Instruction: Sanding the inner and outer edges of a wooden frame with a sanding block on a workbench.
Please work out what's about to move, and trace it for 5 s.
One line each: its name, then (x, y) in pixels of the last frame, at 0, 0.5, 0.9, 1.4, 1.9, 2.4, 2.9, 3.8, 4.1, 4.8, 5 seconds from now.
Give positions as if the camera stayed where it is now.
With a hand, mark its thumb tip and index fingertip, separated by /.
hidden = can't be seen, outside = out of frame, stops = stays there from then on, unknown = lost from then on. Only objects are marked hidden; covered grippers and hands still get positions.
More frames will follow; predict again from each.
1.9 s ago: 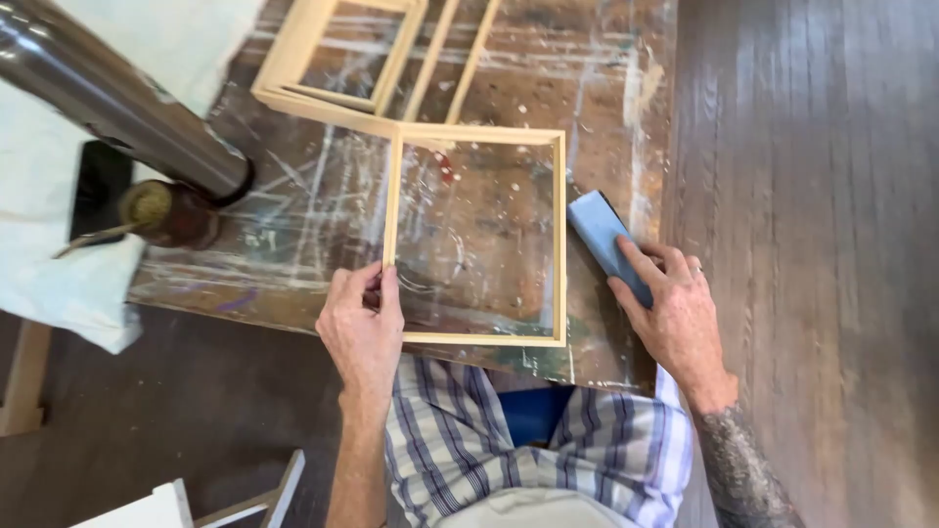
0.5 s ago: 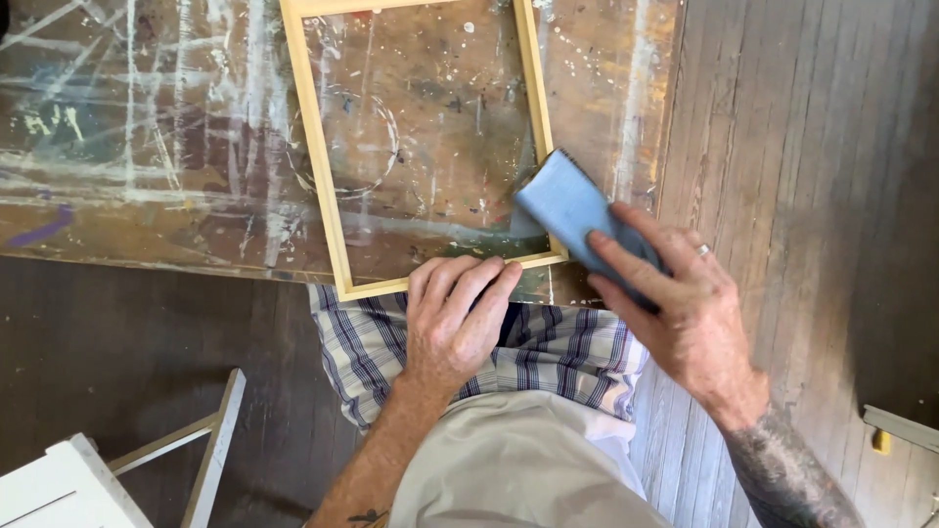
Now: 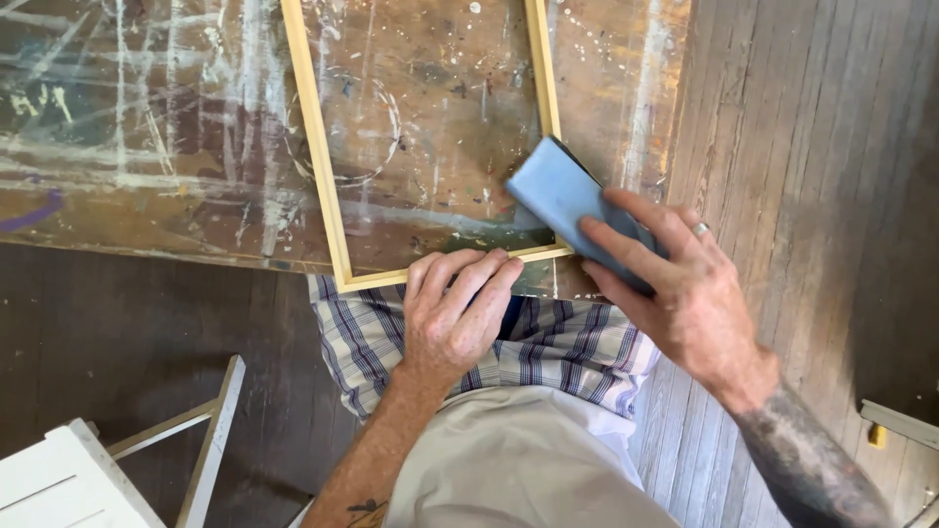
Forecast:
blue sanding block: (594, 226) (584, 242) (567, 229) (597, 231) (567, 252) (552, 225) (598, 217) (600, 231) (601, 228) (563, 220) (593, 231)
left hand: (502, 265)/(517, 262) (497, 260)/(509, 260) (497, 261)/(507, 266) (497, 260)/(501, 266) (497, 261)/(505, 263) (495, 260)/(502, 267) stops
right hand: (592, 268)/(589, 221) (589, 284)/(586, 234) (565, 269)/(566, 218) (598, 273)/(601, 225) (573, 304)/(571, 255) (554, 269)/(555, 223) (598, 265)/(599, 214) (604, 274)/(605, 228) (601, 275)/(603, 223) (567, 271)/(566, 219) (594, 274)/(597, 226)

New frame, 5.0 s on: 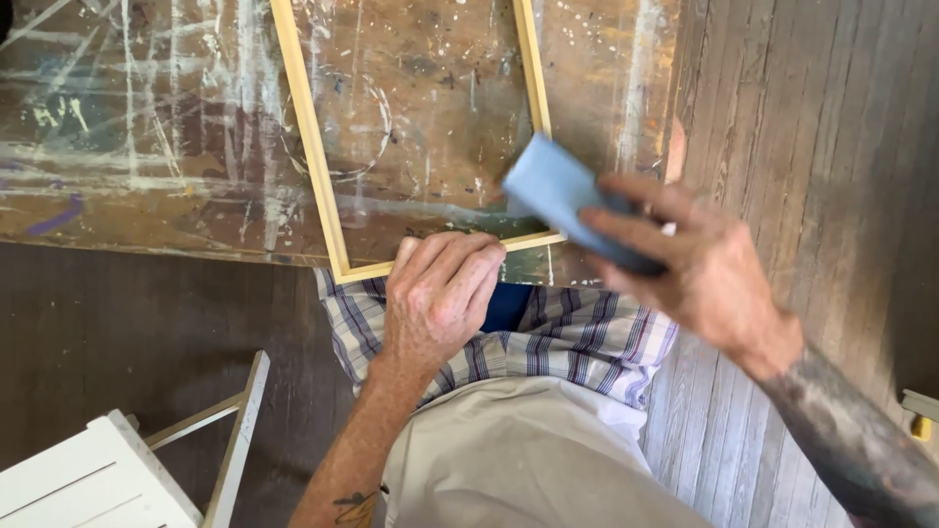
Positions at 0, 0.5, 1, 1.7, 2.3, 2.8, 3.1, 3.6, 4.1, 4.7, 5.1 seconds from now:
light wooden rectangular frame: (418, 119) (418, 118) (419, 119) (477, 108) stops
blue sanding block: (593, 214) (557, 239) (555, 219) (735, 268) (728, 269) (601, 217) (604, 200) (620, 218) (580, 235) (576, 228) (610, 233)
left hand: (492, 247)/(498, 255) (497, 249)/(498, 251) (493, 246)/(495, 257) (566, 243)/(582, 237) (565, 237)/(586, 232) (570, 292)/(541, 237) (519, 252)/(540, 239) (518, 257)/(536, 242) (523, 269)/(535, 243) (526, 271)/(536, 243) (521, 262)/(533, 242)
right hand: (596, 258)/(596, 209) (560, 286)/(553, 242) (562, 265)/(559, 219) (720, 284)/(751, 245) (714, 290)/(740, 249) (593, 262)/(604, 214) (596, 254)/(605, 199) (621, 267)/(627, 218) (585, 283)/(582, 237) (578, 277)/(578, 226) (609, 284)/(611, 236)

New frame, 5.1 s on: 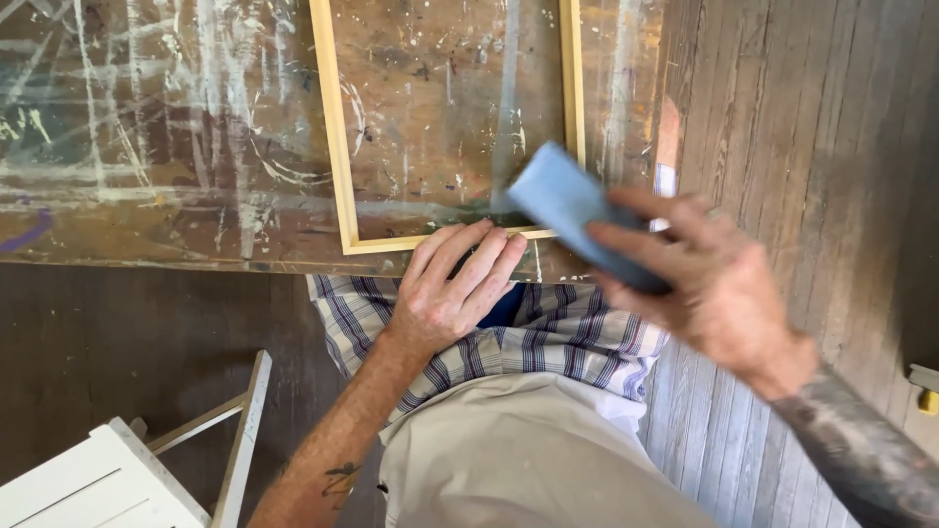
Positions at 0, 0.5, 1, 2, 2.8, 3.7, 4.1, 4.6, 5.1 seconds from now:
light wooden rectangular frame: (453, 100) (455, 96) (455, 93) (453, 96) (453, 101) (449, 104) (447, 104) (481, 138) (401, 123)
blue sanding block: (599, 227) (562, 210) (621, 208) (620, 206) (580, 251) (768, 291) (760, 292) (807, 273) (704, 241)
left hand: (508, 261)/(520, 239) (511, 259)/(513, 248) (508, 254)/(512, 250) (509, 251)/(510, 252) (532, 286)/(506, 261) (567, 261)/(574, 240) (569, 263)/(560, 249) (561, 244)/(581, 185) (526, 242)/(560, 212)
right hand: (599, 280)/(599, 230) (558, 263)/(562, 210) (609, 254)/(620, 202) (614, 260)/(622, 205) (583, 307)/(581, 252) (761, 312)/(785, 272) (754, 316)/(782, 273) (793, 300)/(839, 254) (688, 274)/(716, 224)

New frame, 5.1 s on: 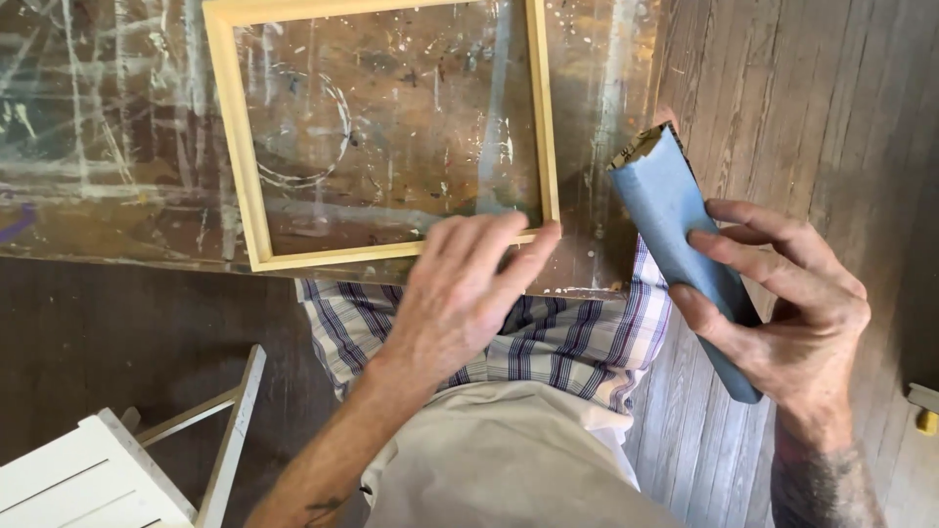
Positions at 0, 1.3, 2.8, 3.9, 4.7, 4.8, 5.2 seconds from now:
blue sanding block: (690, 258) (551, 231) (572, 193) (567, 243) (568, 198) (546, 244) (584, 240)
left hand: (512, 251)/(547, 223) (463, 251)/(480, 249) (466, 251)/(483, 250) (466, 250)/(480, 249) (465, 247)/(480, 249) (460, 254)/(479, 245) (467, 246)/(480, 249)
right hand: (673, 291)/(703, 241) (553, 280)/(553, 231) (574, 248)/(573, 195) (576, 303)/(572, 252) (570, 252)/(571, 200) (552, 301)/(545, 251) (597, 298)/(592, 244)

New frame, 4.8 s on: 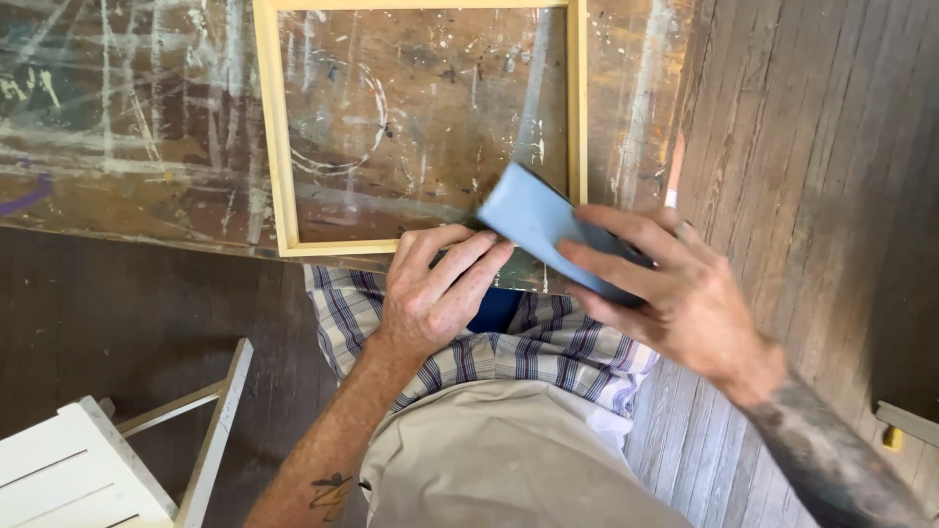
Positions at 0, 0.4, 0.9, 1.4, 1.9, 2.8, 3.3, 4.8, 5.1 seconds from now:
light wooden rectangular frame: (425, 125) (428, 123) (433, 123) (430, 124) (430, 126) (425, 123) (422, 116) (419, 121) (520, 143)
blue sanding block: (571, 243) (609, 241) (576, 210) (618, 236) (573, 219) (593, 202) (643, 264) (770, 312) (796, 309)
left hand: (489, 248)/(508, 241) (495, 241)/(508, 245) (493, 245)/(507, 245) (498, 242)/(505, 243) (496, 244)/(504, 242) (494, 240)/(503, 243) (490, 247)/(483, 254) (605, 143)/(556, 104) (584, 294)/(598, 252)
right hand: (572, 299)/(570, 249) (618, 298)/(616, 246) (574, 257)/(578, 207) (619, 292)/(617, 237) (568, 274)/(571, 220) (588, 261)/(589, 206) (646, 329)/(648, 270) (756, 329)/(793, 295) (782, 328)/(824, 293)

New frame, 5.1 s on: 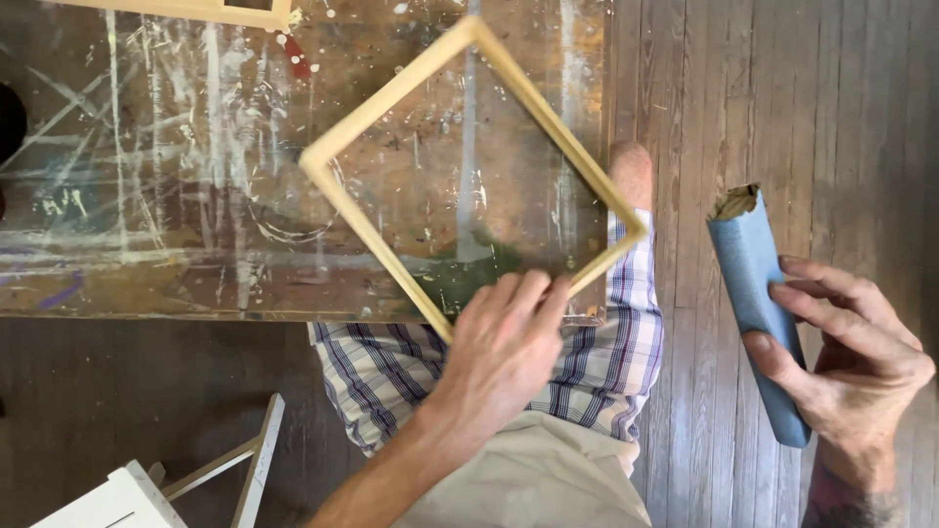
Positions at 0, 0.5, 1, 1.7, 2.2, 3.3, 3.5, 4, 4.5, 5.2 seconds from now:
light wooden rectangular frame: (472, 188) (438, 156) (438, 154) (438, 154) (433, 150) stops
blue sanding block: (759, 312) (693, 301) (665, 288) (642, 288) (574, 276) (557, 252) (590, 253) (548, 272) (589, 240) (565, 242)
left hand: (553, 319)/(559, 278) (501, 304)/(512, 282) (550, 288)/(524, 266) (557, 285)/(520, 262) (496, 282)/(501, 280) (493, 281)/(500, 284) stops
right hand: (749, 332)/(782, 294) (683, 322)/(707, 284) (655, 313)/(675, 270) (635, 318)/(645, 270) (576, 324)/(576, 277) (555, 294)/(558, 245) (590, 297)/(592, 253) (545, 317)/(542, 272) (584, 286)/(586, 240) (560, 285)/(562, 241)

